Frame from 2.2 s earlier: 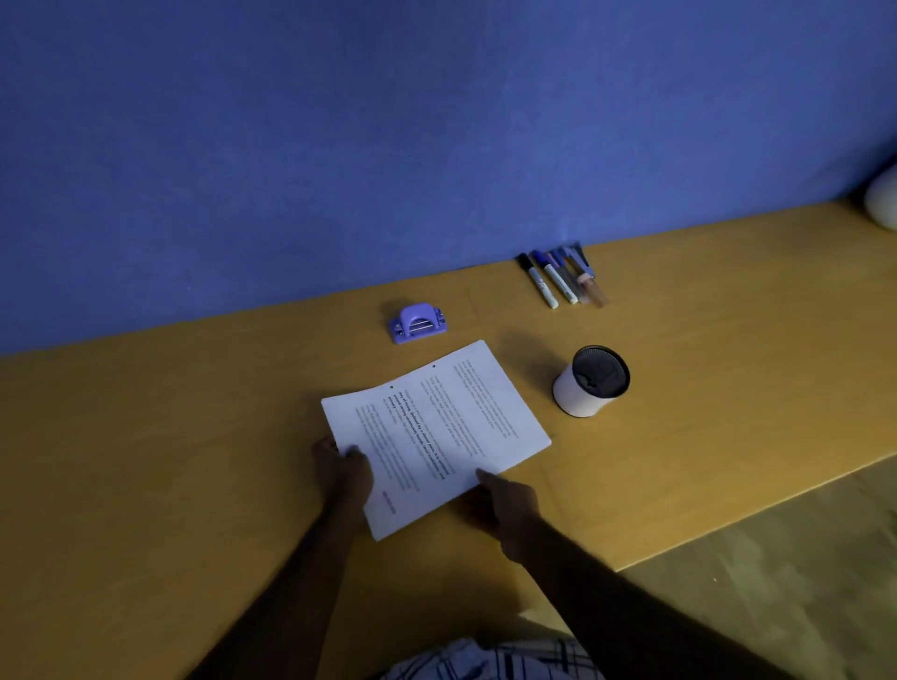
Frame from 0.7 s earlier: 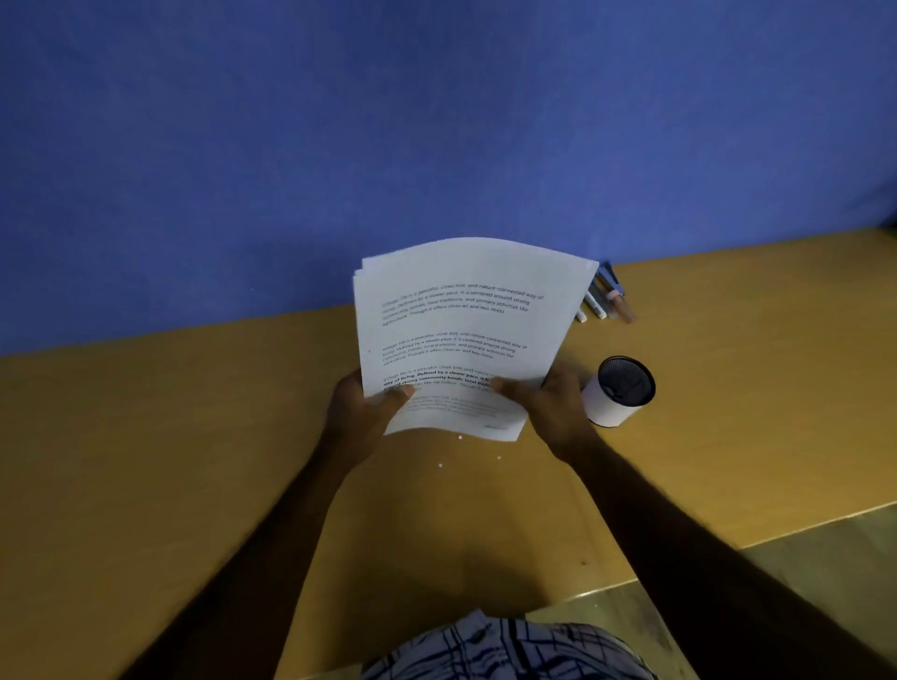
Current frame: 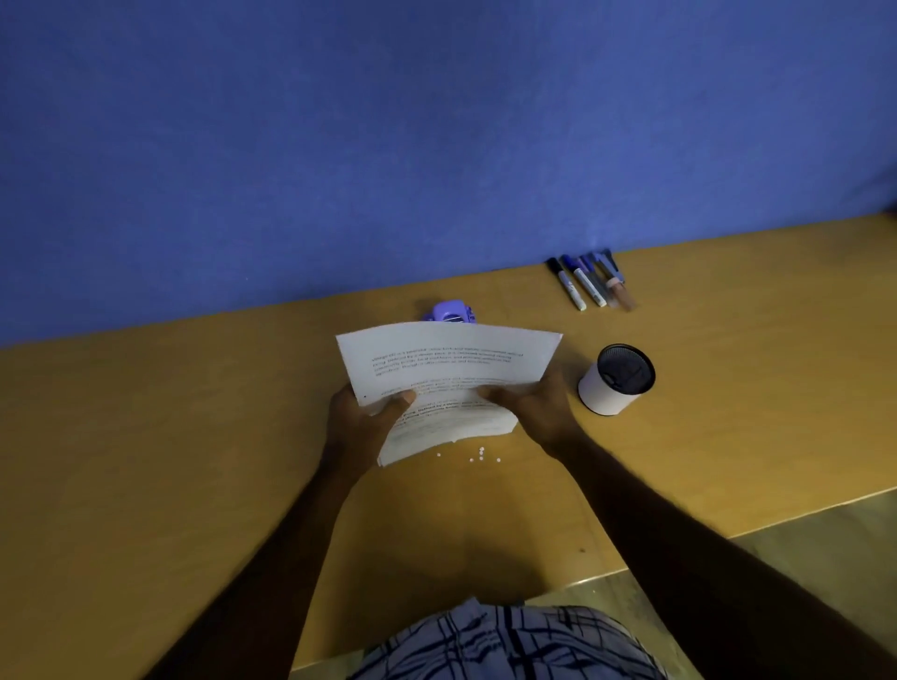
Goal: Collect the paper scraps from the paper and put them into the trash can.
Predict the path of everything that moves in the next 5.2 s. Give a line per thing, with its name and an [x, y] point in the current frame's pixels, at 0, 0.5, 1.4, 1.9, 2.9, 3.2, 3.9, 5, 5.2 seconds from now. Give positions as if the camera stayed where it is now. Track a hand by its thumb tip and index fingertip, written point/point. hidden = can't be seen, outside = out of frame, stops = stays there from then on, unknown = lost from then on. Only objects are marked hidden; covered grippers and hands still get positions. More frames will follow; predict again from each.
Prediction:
stack of printed white paper sheets: [447, 384] [419, 340] [427, 337] [432, 364] [445, 347] [437, 361] [372, 407] [298, 464] [293, 463]
left hand: [411, 395]/[399, 372] [390, 364]/[375, 329] [356, 398]/[344, 367] [392, 397]/[377, 378] [354, 363]/[329, 339] [359, 414]/[331, 411] [317, 443]/[322, 454] [229, 457]/[232, 456] [239, 461]/[237, 454]
right hand: [484, 390]/[493, 352] [502, 398]/[511, 371] [515, 346]/[511, 327] [497, 347]/[492, 337] [519, 320]/[514, 310] [522, 343]/[519, 331] [475, 404]/[480, 395] [362, 482]/[365, 470] [354, 488]/[354, 472]

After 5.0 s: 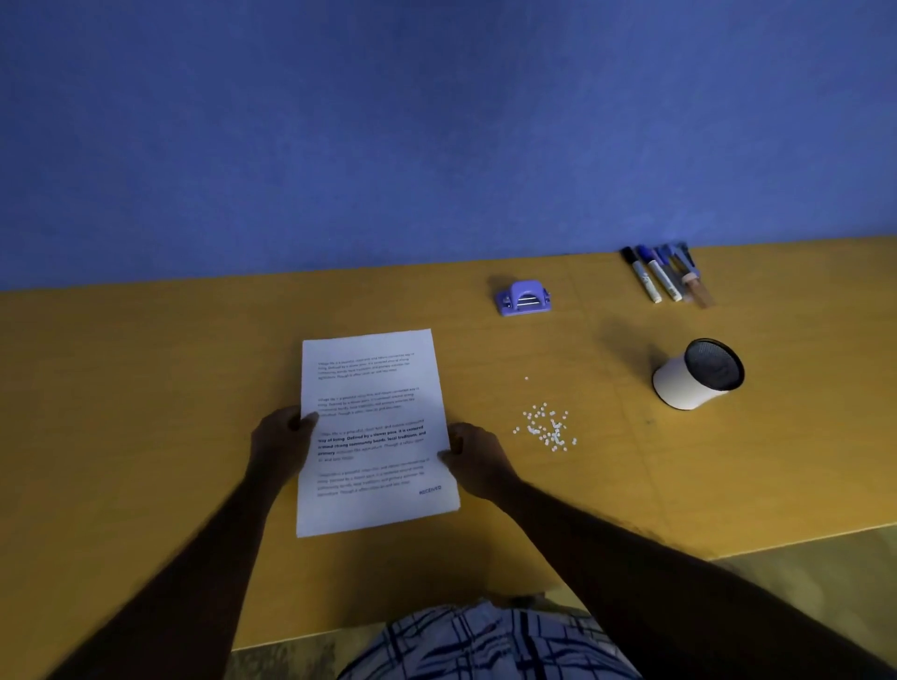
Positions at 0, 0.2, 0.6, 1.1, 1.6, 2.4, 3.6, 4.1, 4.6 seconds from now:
left hand: [314, 414]/[313, 414] [324, 418]/[318, 411] [337, 429]/[302, 412] [447, 456]/[427, 418] [493, 446]/[468, 417] [481, 429]/[464, 396] [512, 456]/[496, 418] [540, 466]/[518, 418] [515, 448]/[497, 401]
right hand: [443, 450]/[443, 440] [435, 456]/[432, 441] [461, 456]/[463, 432] [558, 461]/[588, 414] [538, 449]/[595, 421] [529, 427]/[543, 394] [522, 461]/[532, 405] [560, 459]/[581, 413] [542, 465]/[567, 418]

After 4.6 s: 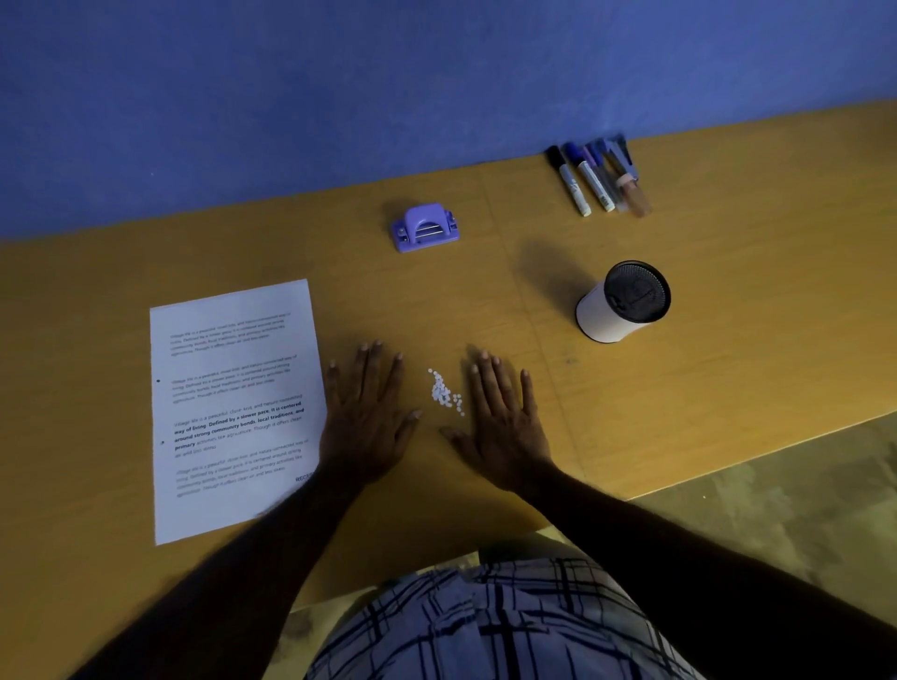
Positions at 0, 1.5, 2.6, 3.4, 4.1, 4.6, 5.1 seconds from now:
bunch of tiny white paper scraps: [444, 393] [436, 397] [451, 385] [639, 272] [521, 347] [444, 397] [444, 397]
left hand: [415, 412]/[395, 360] [404, 427]/[386, 379] [418, 419]/[404, 381] [509, 385]/[496, 349] [506, 368]/[488, 337] [453, 380]/[429, 354] [424, 404]/[400, 372]
right hand: [448, 426]/[477, 368] [459, 433]/[431, 397] [456, 380]/[451, 368] [649, 276]/[645, 259] [674, 277]/[659, 266] [664, 286]/[655, 265] [669, 287]/[655, 260]

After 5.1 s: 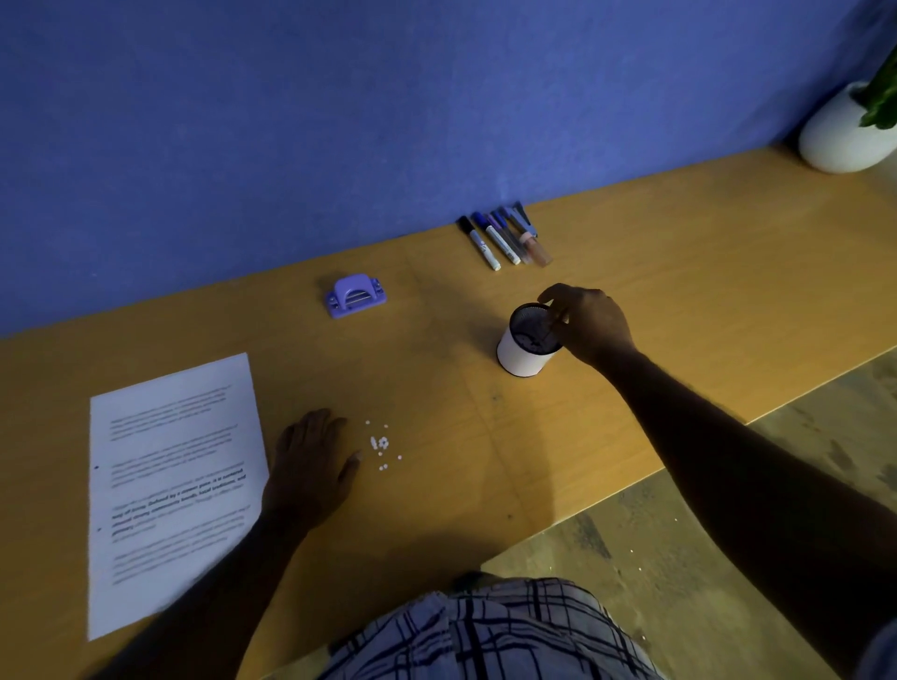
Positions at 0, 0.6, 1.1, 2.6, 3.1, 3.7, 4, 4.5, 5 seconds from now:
left hand: [357, 452]/[337, 426] [379, 471]/[341, 432] [363, 454]/[318, 417] [371, 462]/[351, 412] [378, 479]/[367, 431] [360, 473]/[339, 434] [359, 463]/[345, 427] [361, 456]/[357, 436] [373, 454]/[375, 446]
right hand: [559, 321]/[544, 300] [457, 416]/[455, 405] [395, 475]/[416, 401] [385, 412]/[385, 374] [379, 423]/[393, 371] [375, 436]/[399, 380] [401, 420]/[427, 374] [400, 431]/[396, 409] [388, 452]/[383, 433]

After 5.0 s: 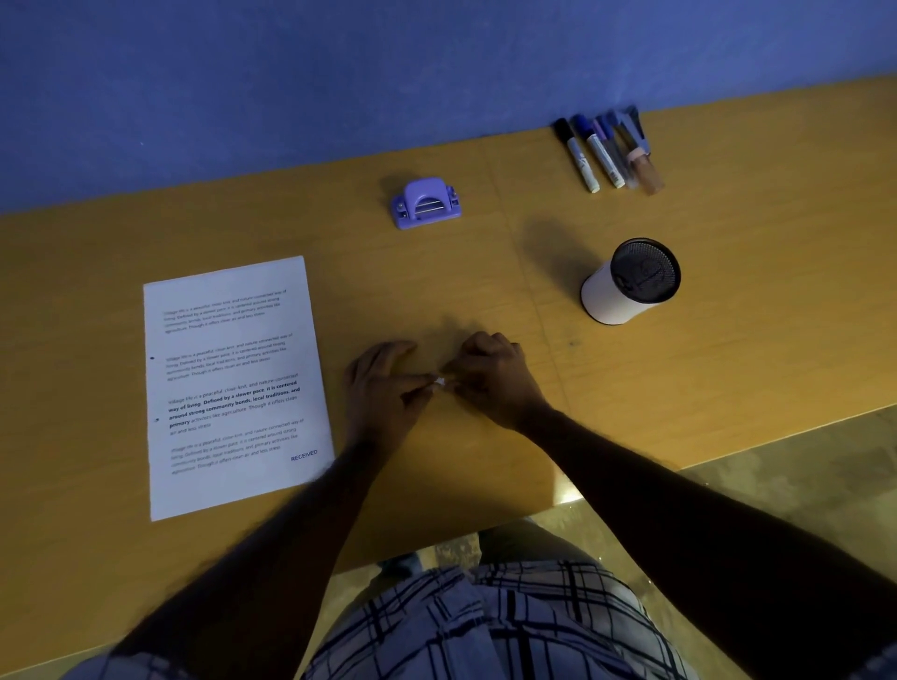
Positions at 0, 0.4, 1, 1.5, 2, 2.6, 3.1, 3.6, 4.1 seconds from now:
bunch of tiny white paper scraps: [440, 381] [436, 383] [438, 378] [486, 337] [632, 249] [661, 253] [660, 253] [660, 259] hidden
left hand: [434, 387]/[436, 378] [430, 388]/[430, 382] [426, 382]/[426, 379] [484, 332]/[482, 334] [630, 244]/[627, 249] [655, 255]/[655, 240] [648, 253]/[662, 232] [662, 221]/[666, 208] [663, 200]/[653, 213]
right hand: [450, 387]/[445, 365] [447, 383]/[443, 369] [442, 377]/[446, 370] [504, 335]/[492, 345] [653, 257]/[639, 264] [677, 256]/[672, 247] [675, 264]/[671, 250] [664, 265]/[669, 249] [675, 255]/[662, 251]

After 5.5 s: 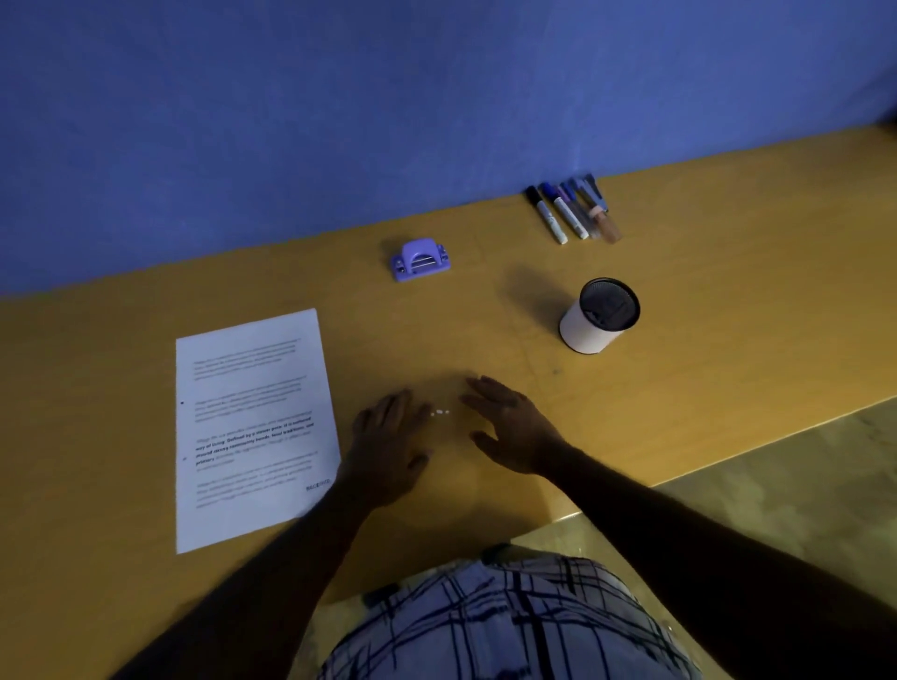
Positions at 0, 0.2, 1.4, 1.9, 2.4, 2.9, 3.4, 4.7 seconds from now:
bunch of tiny white paper scraps: [440, 412] [440, 412] [440, 412] [433, 415] [432, 415] [462, 388] [582, 306] [615, 309]
left hand: [429, 452]/[427, 404] [436, 452]/[430, 402] [425, 398]/[427, 413] [414, 405]/[419, 419] [407, 404]/[411, 420] [435, 384]/[437, 399] [548, 302]/[553, 311] [607, 299]/[612, 277]
right hand: [471, 435]/[462, 392] [461, 446]/[449, 397] [459, 407]/[455, 402] [442, 448]/[442, 408] [445, 438]/[444, 402] [476, 404]/[461, 386] [586, 321]/[577, 304] [631, 299]/[631, 285]

